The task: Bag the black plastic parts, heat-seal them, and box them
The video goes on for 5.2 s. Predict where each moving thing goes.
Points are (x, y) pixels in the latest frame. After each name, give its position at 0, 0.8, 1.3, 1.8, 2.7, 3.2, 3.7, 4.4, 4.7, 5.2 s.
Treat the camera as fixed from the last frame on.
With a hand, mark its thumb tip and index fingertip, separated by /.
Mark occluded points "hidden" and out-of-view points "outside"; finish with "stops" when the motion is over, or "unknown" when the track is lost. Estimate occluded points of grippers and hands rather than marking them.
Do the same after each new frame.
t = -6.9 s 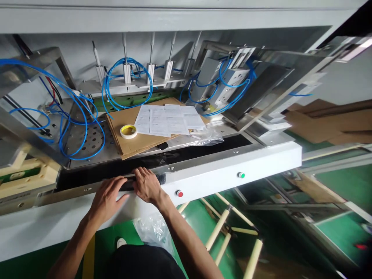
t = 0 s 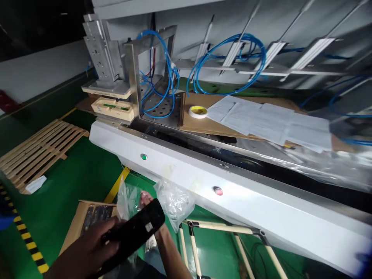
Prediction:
long black plastic part: (129, 236) (146, 144) (160, 149) (156, 149) (122, 139) (117, 100) (118, 102) (116, 106) stops
clear plastic bag: (129, 205) (180, 161) (182, 163) stops
left hand: (115, 238)/(121, 219) (147, 142)/(148, 142) (161, 146)/(159, 146) (157, 145)/(155, 146) unknown
right hand: (144, 193)/(140, 195) (214, 176)/(218, 184) (225, 186)/(233, 195) (192, 176)/(197, 167) (140, 138)/(135, 129) (119, 104)/(126, 102) (126, 98)/(132, 97) (118, 135)/(117, 127) (162, 168)/(160, 160) (354, 268)/outside

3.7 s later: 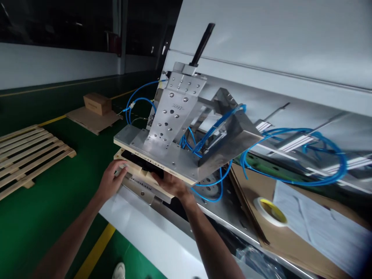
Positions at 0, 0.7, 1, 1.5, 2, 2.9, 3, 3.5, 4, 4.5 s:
clear plastic bag: (256, 263) (256, 263) (256, 263) (256, 263) (256, 263) outside outside outside outside outside
left hand: (126, 166)/(127, 163) (124, 205)/(122, 194) outside outside outside (209, 240)/(203, 238) (209, 240)/(203, 238) (228, 253)/(220, 251) unknown
right hand: (159, 162)/(164, 158) (150, 255)/(150, 234) outside outside outside outside outside outside outside outside

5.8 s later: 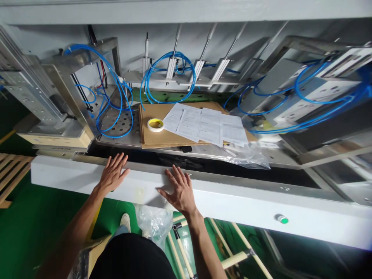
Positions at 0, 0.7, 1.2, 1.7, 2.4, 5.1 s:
left hand: (127, 168)/(127, 156) (86, 264)/(85, 273) unknown
right hand: (159, 188)/(166, 169) (138, 223)/(135, 217) (106, 273)/(103, 269) (125, 276)/(127, 277) outside outside

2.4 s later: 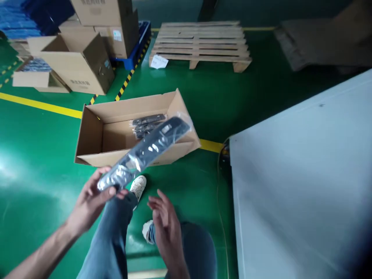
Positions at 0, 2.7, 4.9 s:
long black plastic part: (145, 153) outside hidden
clear plastic bag: (146, 152) outside hidden
left hand: (117, 187)/(112, 172) outside outside
right hand: (155, 210)/(155, 191) outside outside

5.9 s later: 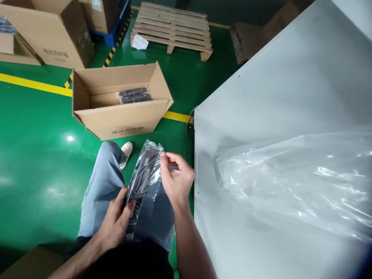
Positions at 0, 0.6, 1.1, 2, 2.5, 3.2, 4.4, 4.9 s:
long black plastic part: (135, 185) (137, 191) (138, 191) (114, 163) (120, 184) (133, 201) (126, 179) (134, 176)
clear plastic bag: (148, 190) (141, 197) (148, 199) (123, 172) (133, 184) (146, 203) (148, 188) (143, 187)
right hand: (164, 151)/(163, 155) (170, 159)/(170, 165) (186, 160)/(185, 168) (136, 194)/(138, 193) (158, 179)/(160, 160) (168, 159)/(166, 166) (203, 155)/(189, 154) (165, 147)/(153, 148)

